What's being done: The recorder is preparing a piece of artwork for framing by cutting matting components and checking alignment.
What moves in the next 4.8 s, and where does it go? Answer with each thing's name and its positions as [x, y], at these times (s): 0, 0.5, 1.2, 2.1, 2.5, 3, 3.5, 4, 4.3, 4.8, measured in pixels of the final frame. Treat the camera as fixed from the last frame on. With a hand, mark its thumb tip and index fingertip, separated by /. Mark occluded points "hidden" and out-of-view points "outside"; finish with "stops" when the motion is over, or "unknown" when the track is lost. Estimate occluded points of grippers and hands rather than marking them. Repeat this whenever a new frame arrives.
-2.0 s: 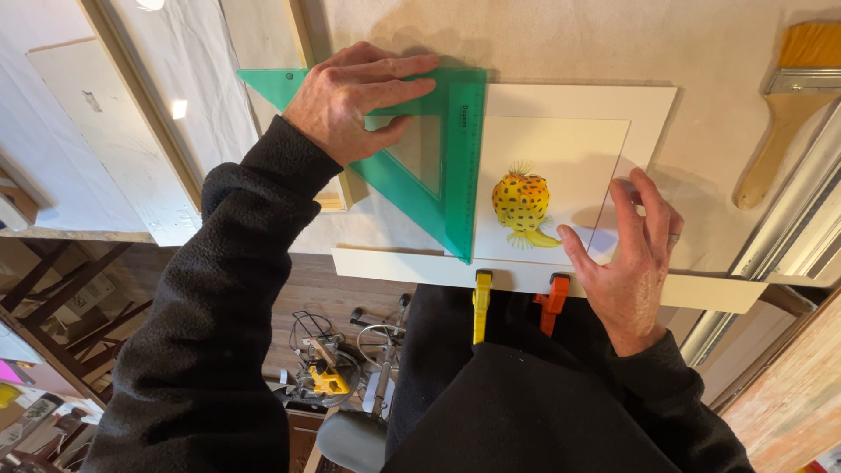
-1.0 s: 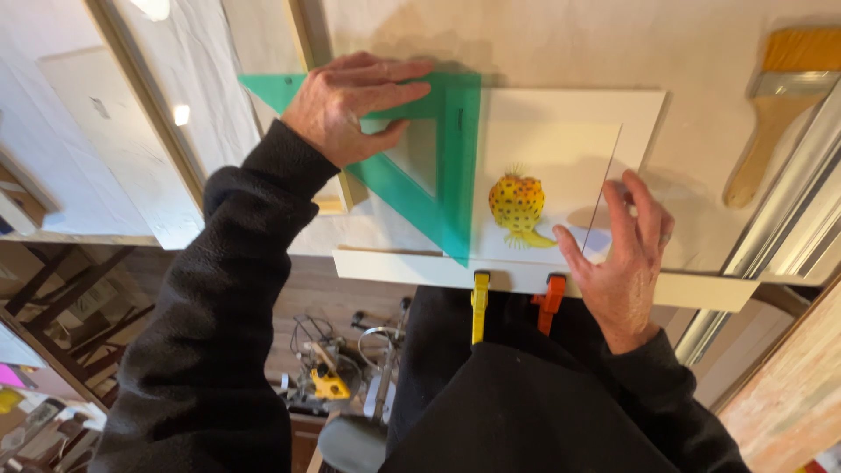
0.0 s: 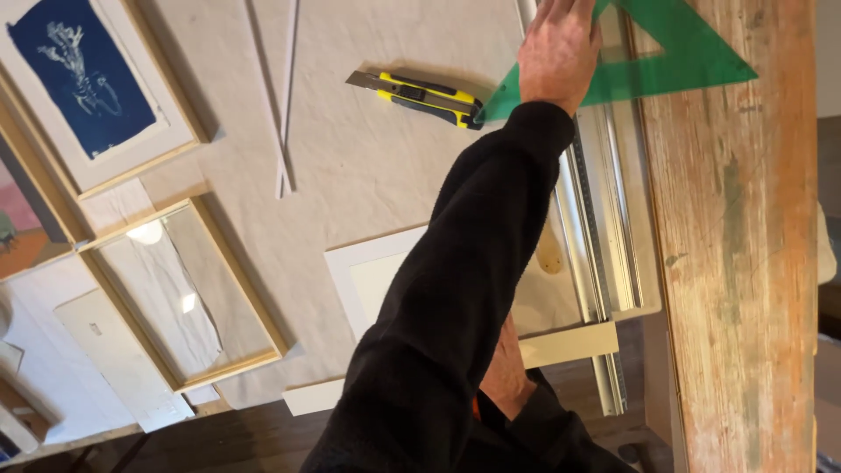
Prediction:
green triangular set square: [628, 50] [602, 79] [602, 79] [602, 79] [602, 79] [602, 79] hidden hidden hidden hidden
yellow and black utility knife: [423, 97] [423, 97] [423, 97] [423, 97] [423, 97] [424, 113] [326, 301] [246, 456] [234, 462] [233, 456]
yellow fish artwork clamped to mat board and strip: [374, 286] [374, 286] [395, 348] [415, 290] [421, 291] [432, 275] [432, 275] hidden hidden hidden
left hand: [590, 25]/outside [380, 321]/[374, 307] [390, 384]/[395, 366] [380, 367]/[384, 340] [386, 365]/[390, 340] [383, 410]/[376, 388] [320, 438]/[307, 423] [261, 438]/[248, 427] [258, 440]/[249, 427] [279, 432]/[258, 414]
right hand: [470, 327]/[471, 295] [470, 319]/[476, 286] [489, 319]/[485, 282] [551, 345]/[518, 313] [524, 323]/[522, 272] [464, 103]/[430, 77] [420, 363]/[406, 317] [285, 442]/[287, 406] [276, 450]/[273, 413] [277, 448]/[268, 415]

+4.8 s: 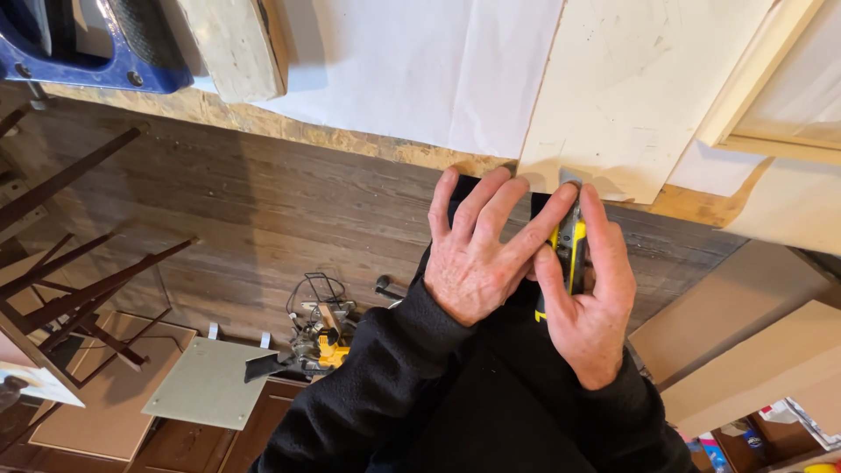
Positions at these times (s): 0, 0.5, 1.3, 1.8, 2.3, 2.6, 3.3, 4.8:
yellow and black utility knife: [568, 250] [561, 241] [559, 236] [566, 235] [562, 234] [561, 233] [558, 233] [613, 259]
left hand: [553, 231]/[567, 186] [548, 230]/[560, 186] [545, 230]/[557, 182] [544, 230]/[557, 183] [544, 230]/[555, 181] [542, 229]/[545, 175] [521, 226]/[536, 177] [526, 245]/[506, 178]
right hand: [539, 255]/[583, 194] [539, 253]/[578, 194] [540, 251]/[577, 190] [541, 245]/[576, 189] [539, 247]/[575, 188] [538, 248]/[579, 189] [533, 249]/[562, 194] [562, 269]/[612, 204]

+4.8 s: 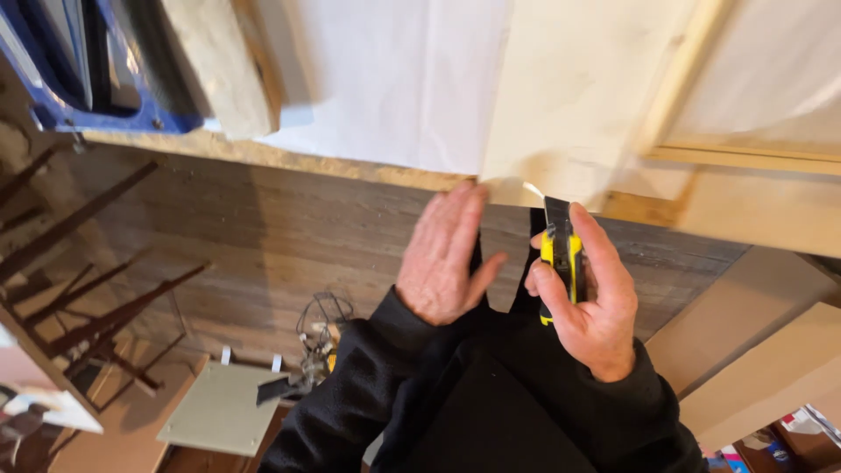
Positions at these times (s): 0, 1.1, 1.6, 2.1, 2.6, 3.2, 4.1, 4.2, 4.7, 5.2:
yellow and black utility knife: [560, 258] outside outside outside outside outside outside outside outside outside
small white strip of tape: [532, 188] outside outside outside outside outside outside outside outside outside
left hand: [505, 253]/[478, 192] outside outside outside outside outside outside outside outside outside
right hand: [537, 273]/[574, 210] outside outside outside outside outside outside outside outside outside

